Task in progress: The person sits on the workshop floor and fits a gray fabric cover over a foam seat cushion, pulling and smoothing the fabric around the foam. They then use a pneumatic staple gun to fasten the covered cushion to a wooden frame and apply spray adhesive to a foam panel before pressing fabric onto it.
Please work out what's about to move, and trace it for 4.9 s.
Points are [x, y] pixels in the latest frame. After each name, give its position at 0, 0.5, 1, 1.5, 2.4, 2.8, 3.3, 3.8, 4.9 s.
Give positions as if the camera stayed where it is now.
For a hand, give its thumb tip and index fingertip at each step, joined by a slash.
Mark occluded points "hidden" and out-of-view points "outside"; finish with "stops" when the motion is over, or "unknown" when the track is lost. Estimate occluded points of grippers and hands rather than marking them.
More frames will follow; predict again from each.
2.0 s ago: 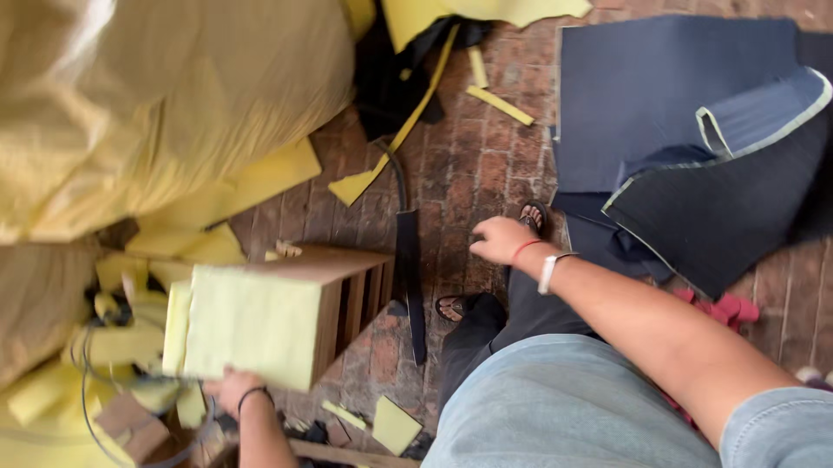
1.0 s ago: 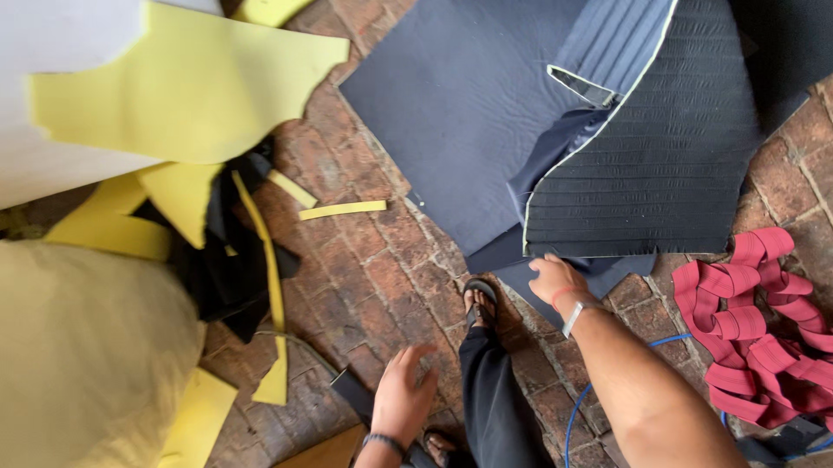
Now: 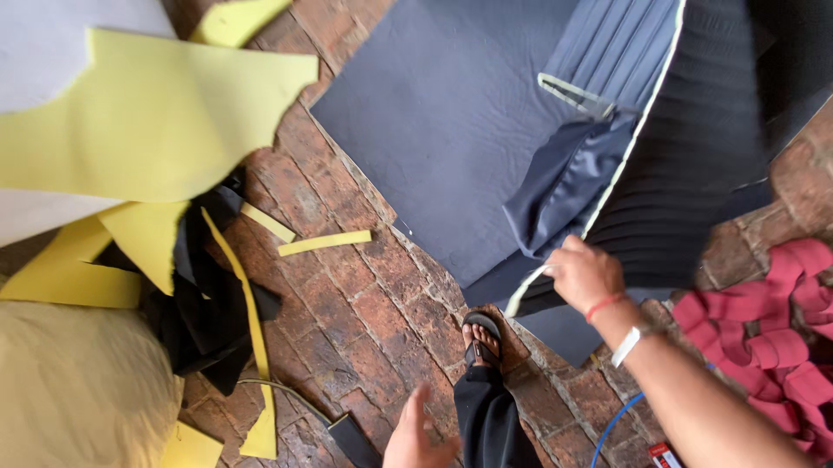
gray quilted fabric cover: [651, 162] hidden hidden hidden hidden hidden outside hidden hidden
left hand: [456, 436]/[426, 380] outside unknown
right hand: [548, 268]/[550, 270] outside outside outside unknown

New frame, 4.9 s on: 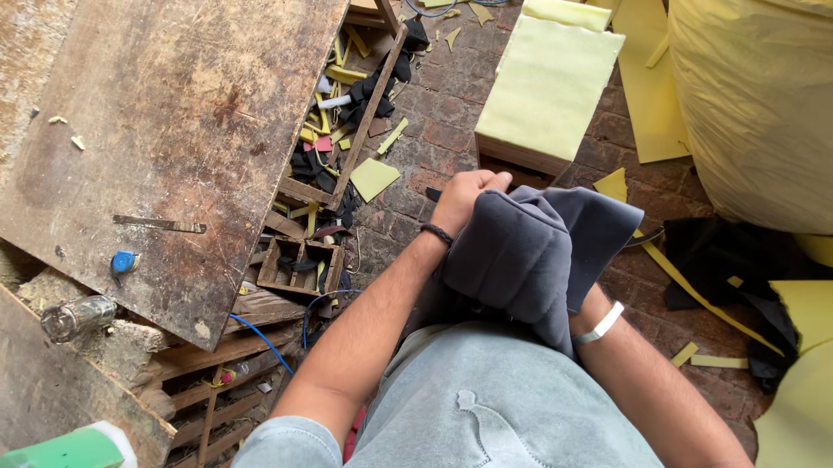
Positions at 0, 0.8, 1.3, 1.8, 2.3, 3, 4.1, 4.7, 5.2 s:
gray quilted fabric cover: [521, 260] [509, 262] [530, 272] [528, 277] [520, 268] [566, 226] outside outside outside
left hand: [504, 171]/[491, 199] [490, 178]/[494, 193] [480, 182]/[457, 216] [487, 190]/[462, 220] [486, 170]/[461, 205] [498, 285]/[482, 225] outside outside outside
right hand: [513, 232]/[499, 218] [509, 224]/[506, 216] [604, 244]/[564, 221] [552, 214]/[548, 207] [581, 208]/[569, 208] [636, 166]/[613, 145] outside outside outside

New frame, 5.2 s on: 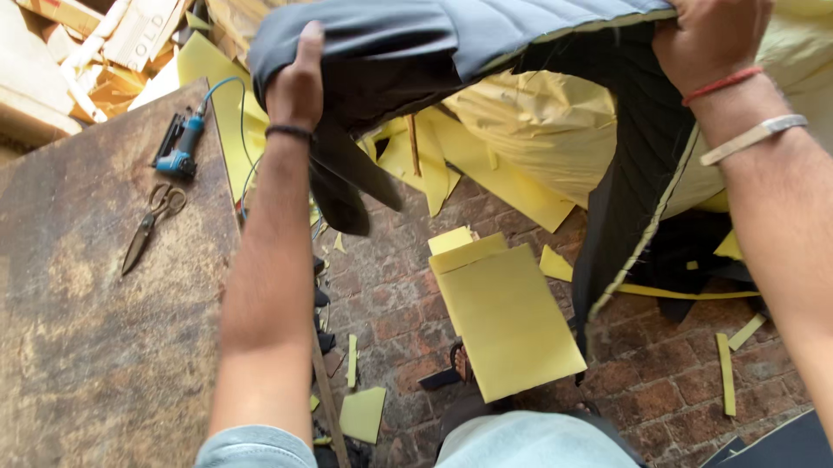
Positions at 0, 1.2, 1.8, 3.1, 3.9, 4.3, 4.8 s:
gray quilted fabric cover: [482, 45] [487, 286] [501, 245] [518, 314] [503, 321] [510, 323] [513, 321]
left hand: [326, 57]/[317, 46] [445, 341]/[445, 347] [437, 289]/[437, 289] [448, 385]/[453, 394] [422, 361]/[407, 358] [470, 248]/[452, 240] [514, 313]/[495, 276]
right hand: [666, 26]/[639, 12] [577, 321]/[552, 317] [594, 247]/[581, 233] [612, 391]/[621, 386] [497, 254]/[513, 234] [494, 255]/[504, 237] [532, 302]/[538, 250]

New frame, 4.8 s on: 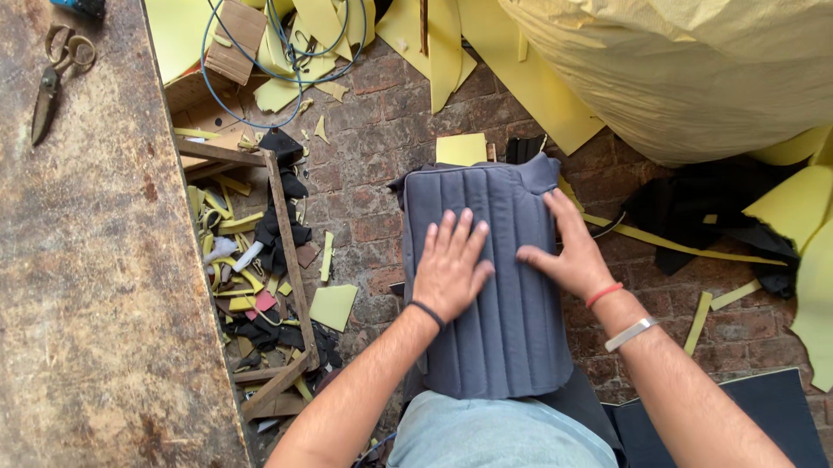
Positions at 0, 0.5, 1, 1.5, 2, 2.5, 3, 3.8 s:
gray quilted fabric cover: [488, 279] [482, 270] [495, 243] [501, 259] [492, 275] [486, 264] [484, 272] [491, 269]
left hand: [492, 270]/[480, 222] [442, 364]/[467, 335] [442, 315]/[446, 308] [439, 347]/[442, 336] [432, 353]/[438, 350] [436, 380]/[448, 358] [398, 309]/[406, 310] [424, 182]/[415, 189]
right hand: [518, 261]/[543, 197] [558, 357]/[532, 319] [545, 317]/[532, 304] [528, 356]/[539, 335] [540, 366]/[535, 355] [516, 370]/[511, 363] [536, 183]/[540, 179] [482, 162]/[489, 162]

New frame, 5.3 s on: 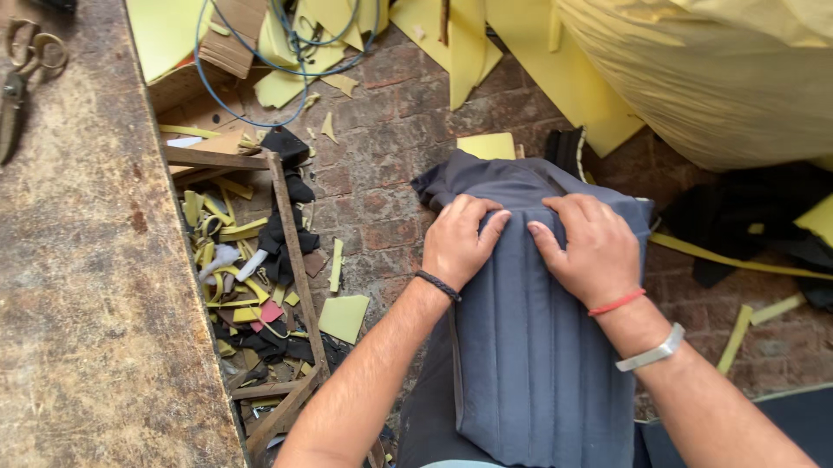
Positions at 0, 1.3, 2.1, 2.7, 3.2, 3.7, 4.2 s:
gray quilted fabric cover: [540, 319] [561, 268] [549, 310] [554, 331] [546, 318] [576, 312] [555, 315]
left hand: [505, 218]/[497, 206] [475, 332]/[490, 318] [495, 389]/[495, 388] [513, 418]/[542, 370] [506, 414]/[545, 384] [587, 292]/[576, 221] [564, 221]/[545, 223]
right hand: [532, 226]/[549, 202] [611, 351]/[602, 334] [605, 402]/[611, 403] [613, 440]/[603, 429] [588, 437]/[594, 436] [589, 427]/[608, 434] [579, 229]/[572, 223]

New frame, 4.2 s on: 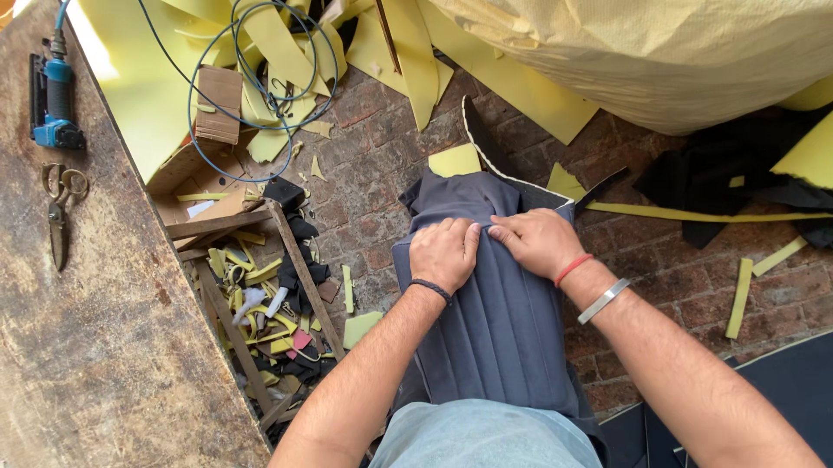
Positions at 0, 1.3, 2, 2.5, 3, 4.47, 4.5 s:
gray quilted fabric cover: [488, 306] [494, 300] [500, 293] [504, 299] [489, 288] [477, 323] [476, 324]
left hand: [477, 227]/[467, 229] [426, 211]/[420, 218] [414, 209]/[405, 214] [429, 219]/[424, 229] [427, 216]/[424, 224] [467, 395]/[430, 359] [467, 399]/[433, 361]
right hand: [496, 229]/[497, 223] [483, 210]/[497, 194] [475, 195]/[487, 185] [484, 214]/[497, 211] [426, 284]/[420, 251] [417, 294]/[401, 266] [421, 304]/[406, 278]

